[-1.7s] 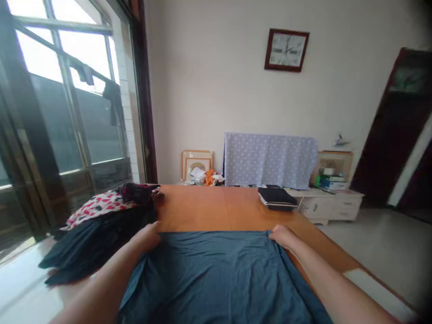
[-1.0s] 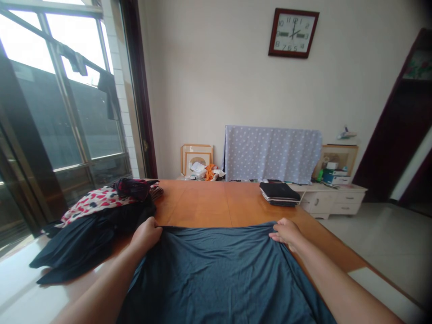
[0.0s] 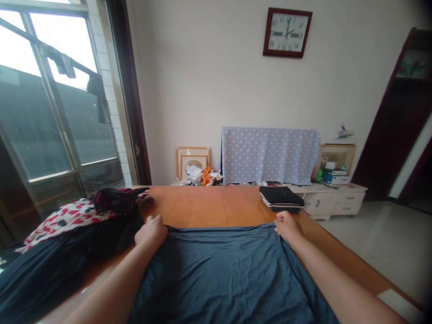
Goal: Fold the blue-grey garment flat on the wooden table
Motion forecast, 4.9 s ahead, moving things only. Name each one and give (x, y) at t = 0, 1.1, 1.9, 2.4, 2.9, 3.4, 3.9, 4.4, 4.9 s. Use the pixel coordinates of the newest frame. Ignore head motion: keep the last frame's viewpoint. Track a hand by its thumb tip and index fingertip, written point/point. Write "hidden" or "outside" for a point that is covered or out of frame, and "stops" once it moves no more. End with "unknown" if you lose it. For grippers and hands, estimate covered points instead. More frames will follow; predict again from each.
blue-grey garment: (223, 272) (217, 266) (217, 276) (213, 287) (220, 283) (222, 286) (220, 301) (219, 310) (216, 323)
left hand: (164, 227)/(163, 225) (194, 227)/(194, 226) (159, 234)/(162, 231) (130, 275)/(122, 290) (127, 291)/(117, 306) (121, 304)/(113, 311) outside outside outside
right hand: (273, 222)/(275, 219) (243, 226)/(240, 227) (245, 255)/(240, 245) (237, 271)/(232, 263) (244, 271)/(239, 268) (247, 270)/(244, 271) outside outside outside

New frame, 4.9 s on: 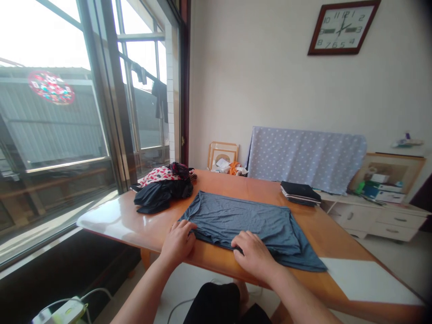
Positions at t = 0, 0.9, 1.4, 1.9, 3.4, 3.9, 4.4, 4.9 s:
left hand: (191, 235)/(197, 231) (191, 226)/(188, 230) (242, 250)/(247, 249) (224, 235)/(226, 235) (198, 219)/(195, 225) (197, 198)/(197, 200) (205, 190)/(202, 191) (254, 198)/(254, 200)
right hand: (240, 251)/(235, 249) (247, 248)/(240, 249) (301, 252)/(294, 251) (310, 264)/(303, 266) (276, 249)/(277, 256) (293, 224)/(292, 228) (294, 212)/(295, 213) (287, 209)/(291, 209)

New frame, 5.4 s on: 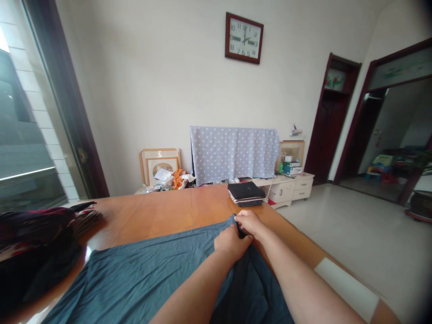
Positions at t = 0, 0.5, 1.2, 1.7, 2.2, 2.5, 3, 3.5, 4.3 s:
blue-grey garment: (179, 279) (184, 276) (185, 274) (185, 274) (184, 274) (182, 275) (182, 283) (180, 286) (184, 290)
left hand: (249, 238)/(239, 237) (239, 232)/(235, 237) (240, 235)/(238, 236) (232, 226)/(231, 229) (240, 236)/(239, 239) (240, 238)/(242, 239) (241, 241)/(242, 238) (228, 235)/(227, 230) (95, 258)/(97, 253)
right hand: (236, 220)/(238, 223) (242, 216)/(243, 218) (239, 218)/(239, 218) (236, 222)/(235, 220) (243, 218)/(242, 212) (244, 216)/(244, 213) (240, 223)/(239, 221) (240, 224)/(237, 222) unknown

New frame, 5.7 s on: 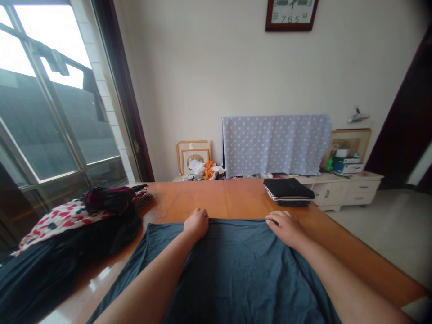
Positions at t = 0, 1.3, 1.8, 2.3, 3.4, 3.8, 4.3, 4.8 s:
blue-grey garment: (219, 268) (225, 287) (213, 289) (205, 282) (211, 277) (208, 281) (206, 284) (206, 286)
left hand: (207, 218)/(207, 221) (190, 245)/(188, 239) (185, 250)/(185, 243) (138, 238)/(140, 240) (146, 263)/(141, 259) (154, 252)/(157, 245) (164, 273)/(173, 264) (164, 272)/(173, 265)
right hand: (270, 222)/(267, 220) (267, 228)/(268, 218) (259, 221)/(259, 216) (206, 221)/(207, 226) (162, 224)/(162, 224) (170, 221)/(173, 224) (195, 212)/(196, 214) (210, 213)/(210, 212)

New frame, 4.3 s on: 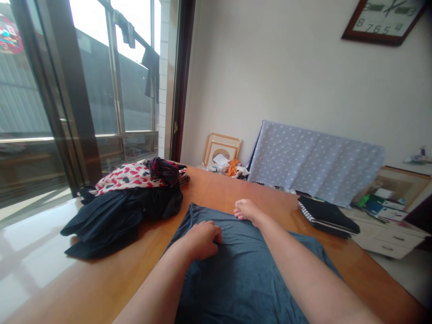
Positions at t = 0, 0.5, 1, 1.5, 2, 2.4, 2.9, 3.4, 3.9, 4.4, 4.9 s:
blue-grey garment: (246, 274) (245, 276) (246, 276) (253, 279) (258, 279) (263, 290) (272, 302) (273, 304) (269, 292) (267, 293) (267, 289)
left hand: (213, 250)/(220, 245) (213, 250)/(219, 247) (215, 247)/(219, 246) (223, 245)/(218, 243) (223, 249)/(219, 243) outside/(238, 318) outside outside (258, 316)/(249, 319) outside outside
right hand: (235, 205)/(235, 207) (250, 210)/(248, 210) (267, 220)/(263, 217) (273, 278)/(263, 272) outside outside outside outside outside outside outside

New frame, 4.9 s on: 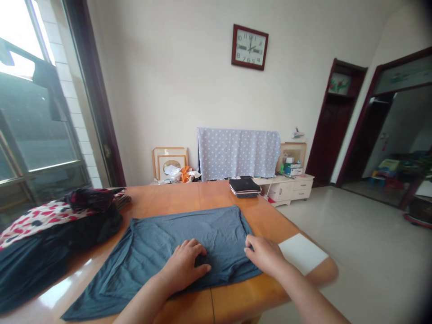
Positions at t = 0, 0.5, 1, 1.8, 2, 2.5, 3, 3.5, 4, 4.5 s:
blue-grey garment: (186, 250) (191, 246) (193, 242) (195, 240) (195, 239) (196, 240) (194, 239) (195, 240) (194, 238) (196, 237)
left hand: (207, 268)/(206, 258) (195, 229)/(195, 231) (189, 212)/(190, 213) (193, 209)/(192, 211) (191, 208)/(191, 210) (197, 217)/(196, 215) (202, 220)/(199, 214) (216, 222)/(213, 215) (231, 211)/(232, 209) (238, 212)/(239, 207)
right hand: (249, 248)/(250, 248) (233, 216)/(232, 220) (222, 231)/(224, 231) (222, 229)/(225, 231) (222, 229)/(225, 230) (222, 230)/(225, 231) (226, 230)/(226, 228) (234, 218)/(234, 219) (238, 218)/(237, 221) (239, 216)/(238, 221)

